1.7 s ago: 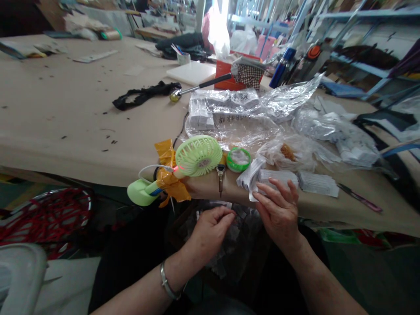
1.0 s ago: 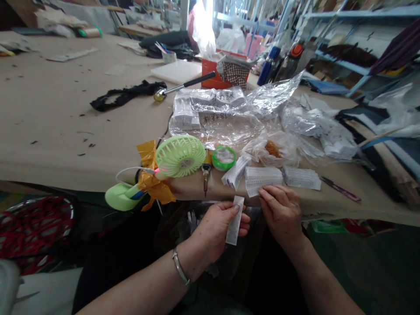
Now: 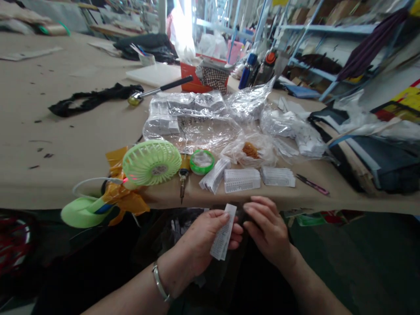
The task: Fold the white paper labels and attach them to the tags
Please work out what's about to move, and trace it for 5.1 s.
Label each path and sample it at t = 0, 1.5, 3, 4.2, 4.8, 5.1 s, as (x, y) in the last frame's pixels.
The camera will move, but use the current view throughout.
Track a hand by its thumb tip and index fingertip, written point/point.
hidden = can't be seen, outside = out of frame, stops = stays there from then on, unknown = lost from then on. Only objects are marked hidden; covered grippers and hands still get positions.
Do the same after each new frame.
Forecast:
white paper label: (222, 232) (212, 228) (199, 251) (183, 220) (183, 217) (183, 216)
left hand: (234, 215)/(237, 219) (223, 216)/(223, 222) (213, 234)/(215, 245) (180, 217)/(188, 218) (178, 210)/(186, 216) (178, 207)/(184, 214)
right hand: (249, 220)/(246, 208) (219, 246)/(210, 247) (211, 237)/(206, 216) (186, 213)/(187, 216) (188, 207)/(187, 211) (187, 205)/(187, 209)

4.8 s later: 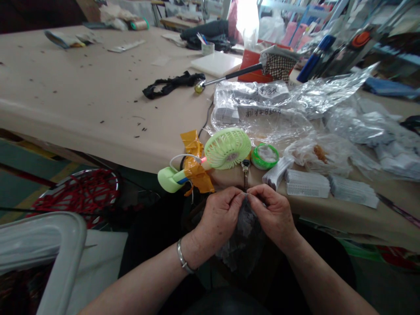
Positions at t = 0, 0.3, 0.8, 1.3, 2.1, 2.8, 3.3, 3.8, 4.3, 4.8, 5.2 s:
white paper label: hidden hidden (276, 171) (284, 177) (279, 210) (276, 220) (281, 227) (281, 236) (284, 237) (271, 231) (269, 232)
white paper label: hidden hidden hidden hidden hidden (302, 197) (284, 230) (287, 239) (289, 239) hidden hidden
white paper label: hidden hidden hidden hidden hidden hidden hidden (344, 186) (318, 222) (272, 243) hidden
left hand: (243, 196)/(247, 204) (242, 194)/(247, 202) (237, 203)/(242, 203) (237, 211)/(241, 212) (289, 202)/(292, 208) (285, 211)/(290, 217) (300, 219)/(303, 223) (296, 221)/(295, 228) (295, 224)/(302, 232) (284, 218)/(285, 223) (279, 219)/(285, 225)
right hand: (250, 196)/(248, 199) (250, 194)/(249, 198) (275, 189)/(269, 184) (288, 184)/(285, 177) (288, 230)/(281, 230) (309, 208)/(303, 204) (291, 238)/(283, 240) (337, 210)/(349, 193) (324, 233)/(321, 229) (279, 242)/(271, 241) (285, 235)/(286, 227)

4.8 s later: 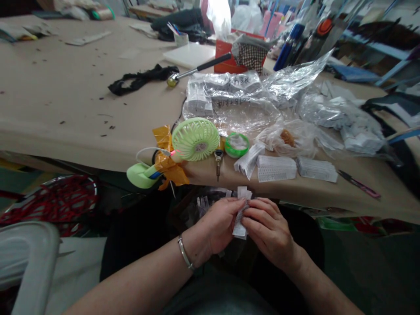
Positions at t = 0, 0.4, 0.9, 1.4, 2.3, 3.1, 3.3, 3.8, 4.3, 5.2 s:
white paper label: (241, 214) (240, 215) (241, 219) (242, 219) (242, 236) (235, 234) (234, 234) (229, 230) (220, 201) (219, 191)
left hand: (252, 201)/(253, 205) (249, 202)/(254, 207) (251, 205)/(254, 216) (252, 208)/(256, 219) (257, 225)/(257, 234) (250, 219)/(248, 228) (249, 219)/(247, 228) (242, 213)/(243, 223) (224, 201)/(228, 209) (214, 185)/(219, 193)
right hand: (249, 223)/(242, 223) (254, 216)/(254, 208) (252, 200)/(254, 205) (251, 202)/(252, 196) (253, 230)/(240, 216) (246, 220)/(238, 205) (245, 220)/(238, 205) (239, 206)/(240, 209) (226, 193)/(228, 199) (223, 184)/(222, 189)

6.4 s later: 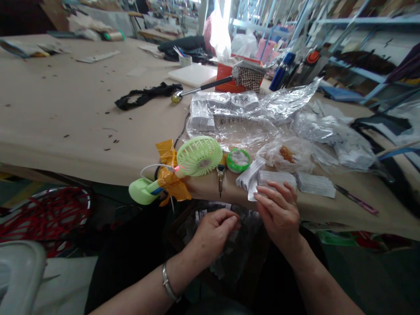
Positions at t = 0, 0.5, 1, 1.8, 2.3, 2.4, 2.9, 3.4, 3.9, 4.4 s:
white paper label: (253, 186) (250, 214) (248, 220) (252, 232) (255, 231) (255, 232) (249, 228) (248, 233) (258, 260) (250, 256)
white paper label: hidden hidden (270, 196) (258, 228) (259, 234) (259, 234) hidden hidden hidden hidden
white paper label: hidden hidden hidden hidden (314, 196) (315, 196) (248, 238) hidden hidden hidden
left hand: (238, 218)/(242, 224) (259, 205)/(262, 209) (256, 210)/(260, 214) (264, 216)/(268, 225) (262, 219)/(265, 225) (262, 219)/(266, 225) (258, 221)/(259, 224) (260, 220)/(261, 228) (269, 246)/(273, 258) (263, 244)/(263, 255)
right hand: (259, 201)/(253, 199) (266, 213)/(263, 203) (276, 205)/(270, 204) (286, 222)/(282, 210) (315, 208)/(310, 201) (319, 208)/(314, 203) (256, 243)/(247, 244) (263, 246)/(261, 232) (274, 263)/(254, 241) (258, 246)/(248, 224)

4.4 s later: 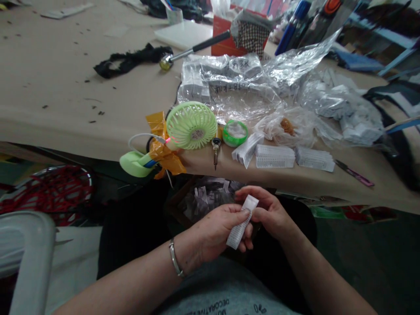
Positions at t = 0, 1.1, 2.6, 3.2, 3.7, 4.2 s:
white paper label: (241, 222) (232, 241) (216, 195) (215, 183) stops
left hand: (255, 212)/(255, 222) (245, 228)/(246, 238) (222, 196)/(224, 209) (211, 178)/(216, 184) stops
right hand: (250, 214)/(242, 195) (244, 228)/(241, 210) (222, 189)/(225, 194) (220, 177)/(220, 181) stops

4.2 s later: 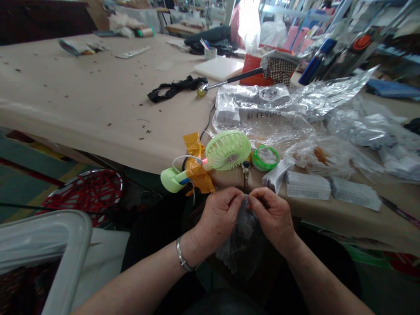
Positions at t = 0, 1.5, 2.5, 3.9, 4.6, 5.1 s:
white paper label: hidden (280, 191) (274, 225) (278, 233) (274, 231) (270, 230)
white paper label: hidden hidden (293, 187) (279, 234) hidden hidden
white paper label: hidden hidden hidden (340, 189) (269, 242) (266, 243)
left hand: (243, 197)/(247, 206) (277, 211)/(280, 220) (284, 209)/(288, 212) (285, 219)/(290, 223) (291, 223)/(290, 226) (282, 219)/(284, 224)
right hand: (250, 198)/(249, 202) (287, 206)/(281, 205) (303, 203)/(298, 196) (336, 214)/(344, 198) (279, 244)/(271, 245) (276, 245)/(270, 244)

